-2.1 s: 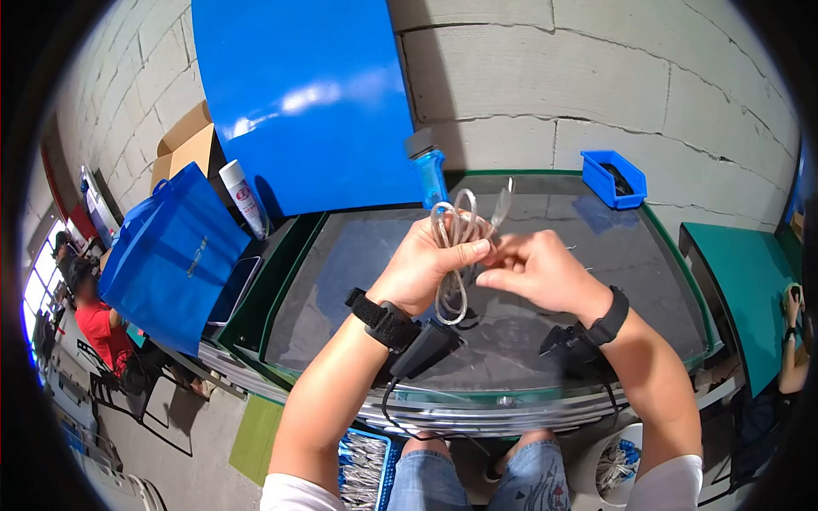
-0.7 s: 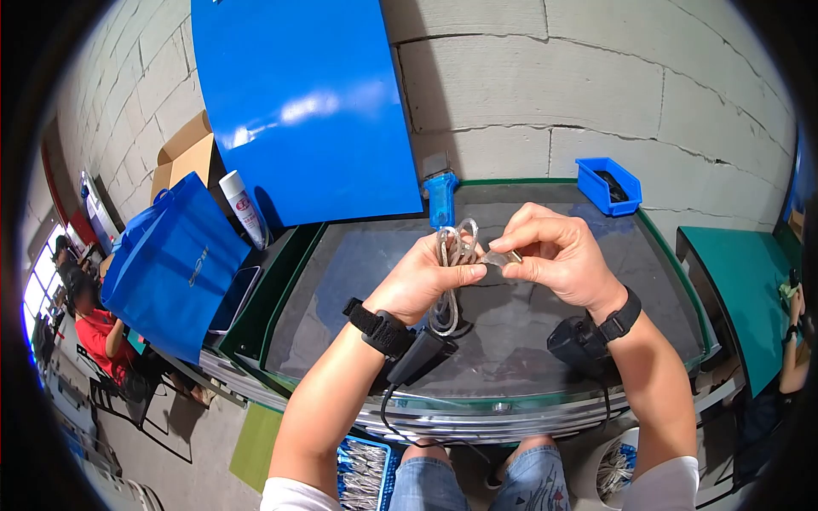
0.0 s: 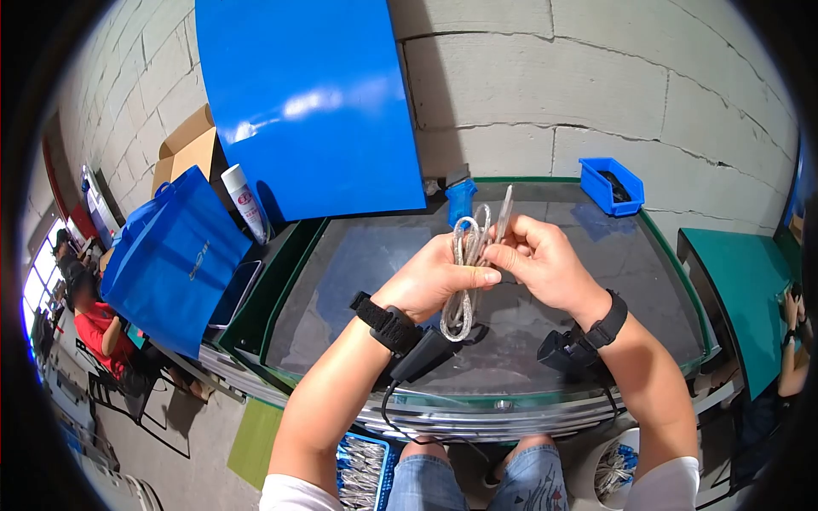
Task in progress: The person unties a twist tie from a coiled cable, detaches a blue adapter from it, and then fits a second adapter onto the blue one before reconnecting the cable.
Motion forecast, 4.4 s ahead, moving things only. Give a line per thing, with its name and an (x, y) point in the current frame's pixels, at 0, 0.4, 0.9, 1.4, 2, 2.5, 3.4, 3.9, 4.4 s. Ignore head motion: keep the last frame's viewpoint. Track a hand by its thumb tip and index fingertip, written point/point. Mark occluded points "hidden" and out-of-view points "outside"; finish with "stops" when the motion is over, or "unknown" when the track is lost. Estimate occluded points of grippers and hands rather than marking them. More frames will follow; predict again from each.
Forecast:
coiled silver cable with blue plug and black adapter: (468, 255) (487, 265) (499, 247) (507, 257) (496, 238) (469, 237) (480, 244) (485, 240) (477, 238)
white twist tie: (565, 255) (565, 255) hidden hidden hidden (554, 261) (485, 243) (487, 250) (481, 246)
left hand: (498, 271)/(501, 252) (506, 281)/(514, 272) (513, 284)/(518, 283) (525, 289)/(515, 302) (506, 261)/(509, 274) (479, 249)/(478, 263) (493, 257)/(492, 271) (482, 238)/(492, 267) (466, 223)/(483, 260)
right hand: (488, 253)/(491, 247) (471, 268)/(484, 275) (493, 230)/(488, 233) (492, 234)/(487, 240) (505, 243)/(509, 238) (559, 265)/(565, 256) (493, 241)/(495, 238) (498, 254)/(503, 251) (494, 247)/(496, 244)

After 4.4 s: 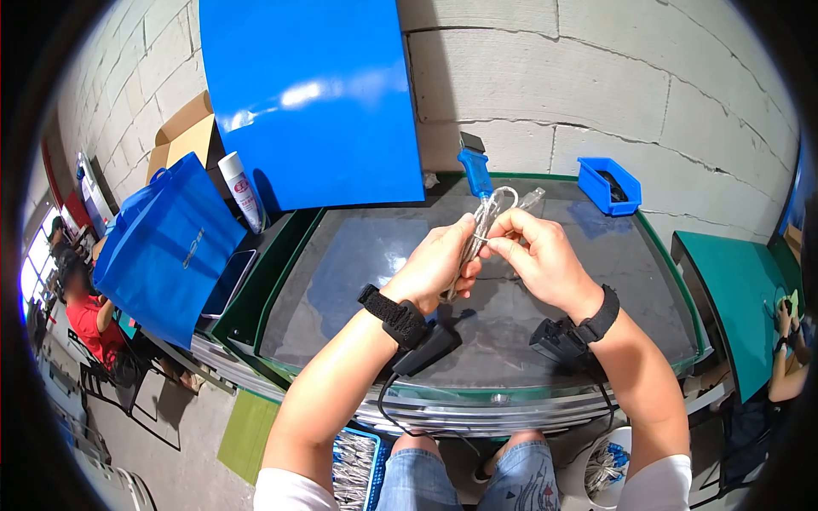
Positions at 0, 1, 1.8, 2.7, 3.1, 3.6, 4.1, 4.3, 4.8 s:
left hand: (468, 216)/(484, 252) (462, 207)/(479, 247) (470, 210)/(488, 251) (474, 210)/(485, 233) (485, 217)/(487, 239) (474, 213)/(483, 234) (484, 219)/(496, 232) (487, 217)/(500, 220) (479, 208)/(511, 214)

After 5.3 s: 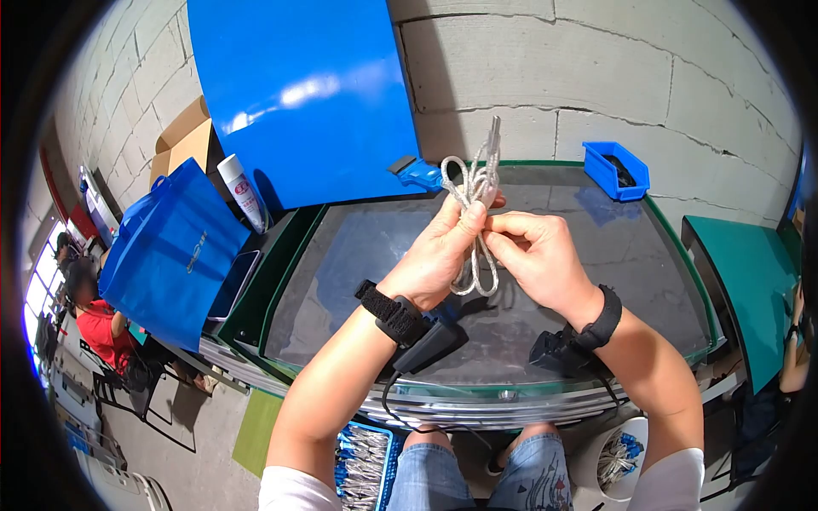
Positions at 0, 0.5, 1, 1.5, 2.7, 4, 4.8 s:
coiled silver cable with blue plug and black adapter: (474, 217) (476, 227) (499, 236) (709, 441) hidden hidden hidden
coiled silver cable with blue plug: hidden hidden hidden hidden hidden (280, 450) (529, 193)
white twist tie: (483, 229) (478, 232) (504, 242) hidden hidden hidden hidden
left hand: (478, 200)/(496, 188) (470, 199)/(493, 196) (483, 222)/(494, 226) (465, 224)/(476, 224) (327, 474)/(328, 475) (272, 450)/(291, 433) (506, 186)/(510, 168)
right hand: (489, 239)/(486, 229) (487, 256)/(485, 267) (501, 256)/(487, 258) (706, 456)/(695, 447) (571, 471)/(569, 478) (487, 486)/(469, 473) (541, 239)/(523, 193)

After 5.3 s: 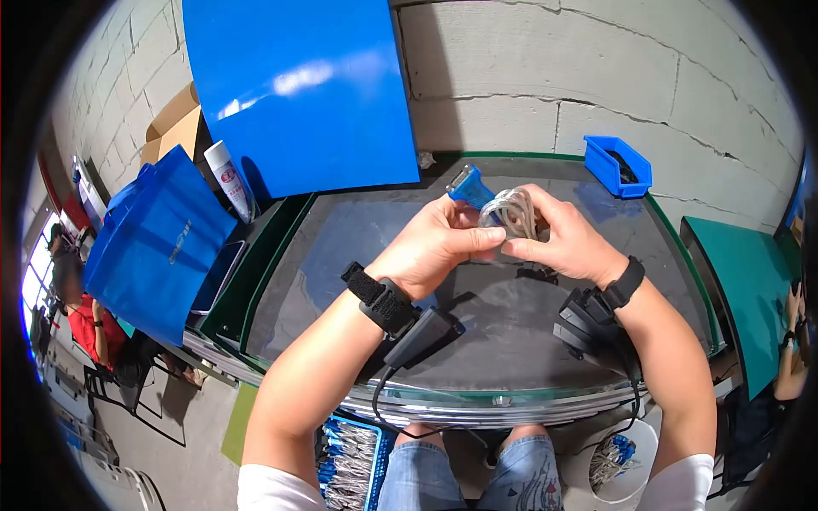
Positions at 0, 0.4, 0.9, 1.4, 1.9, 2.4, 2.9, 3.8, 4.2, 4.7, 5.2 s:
coiled silver cable with blue plug: (506, 215) (515, 228) (557, 213) (536, 235) (523, 241) (543, 222) (553, 205) (556, 215) (558, 218) (521, 232) (495, 237)
left hand: (501, 231)/(500, 211) (481, 199)/(487, 181) (454, 183)/(477, 179) (485, 242)/(509, 218) (489, 226)/(501, 218) (440, 172)/(460, 180) (471, 192)/(471, 169) (475, 199)/(465, 181) (475, 208)/(460, 185) (505, 231)/(507, 203) (492, 219)/(480, 207)
right hand: (510, 242)/(508, 207) (523, 252)/(520, 237) (538, 222)/(537, 205) (527, 234)/(512, 233) (517, 230)/(502, 246) (541, 196)/(527, 224) (544, 199)/(540, 205) (533, 227)/(539, 223) (540, 220)/(538, 213) (526, 237)/(496, 213) (505, 249)/(508, 232)

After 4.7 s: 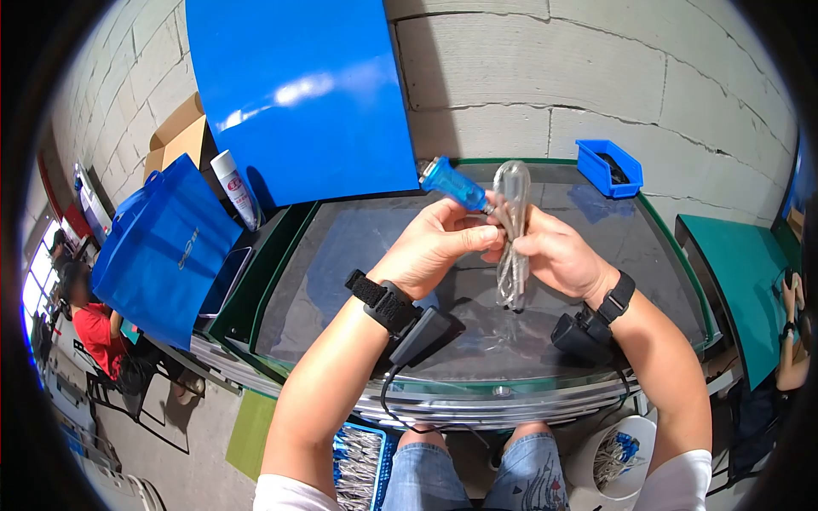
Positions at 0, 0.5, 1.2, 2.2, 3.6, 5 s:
coiled silver cable with blue plug: (511, 230) (488, 235) (491, 251) (482, 248) (469, 218) (461, 220)
left hand: (496, 229)/(498, 205) (484, 219)/(473, 208) (502, 235)/(498, 224) (495, 221)/(502, 216) (494, 224)/(491, 211) (482, 227)/(478, 209)
right hand: (516, 235)/(489, 214) (497, 246)/(500, 231) (523, 206)/(519, 193) (521, 208)/(515, 202) (502, 241)/(500, 234) (518, 222)/(516, 252)

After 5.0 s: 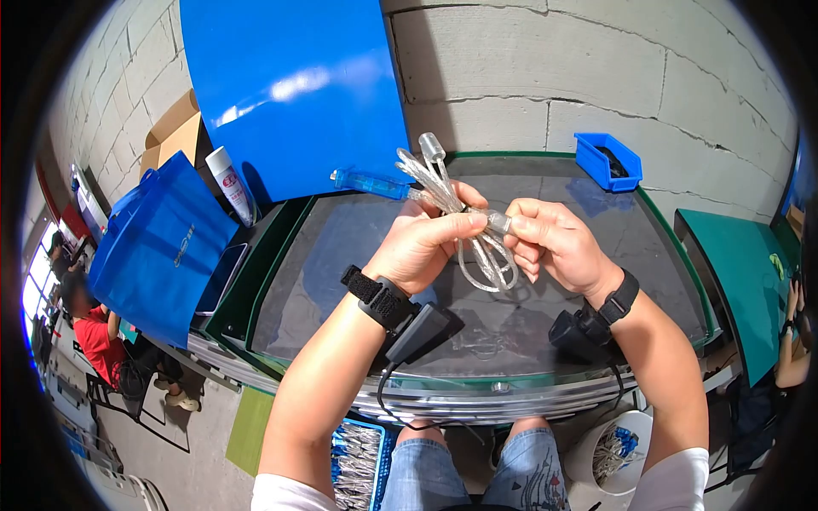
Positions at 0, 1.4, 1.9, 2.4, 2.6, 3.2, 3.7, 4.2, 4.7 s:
left hand: (479, 220)/(475, 202) (474, 209)/(474, 209) (475, 214)/(474, 209) (470, 206)/(467, 201) (472, 207)/(472, 204) (473, 205)/(471, 205) (474, 210)/(471, 207) (469, 206)/(465, 196) (475, 213)/(470, 195)
right hand: (516, 215)/(515, 245) (515, 212)/(512, 242) (510, 223)/(509, 247) (508, 221)/(507, 246) (516, 216)/(514, 244) (514, 220)/(516, 244) (509, 220)/(513, 249) (526, 200)/(508, 240) (499, 231)/(510, 231)

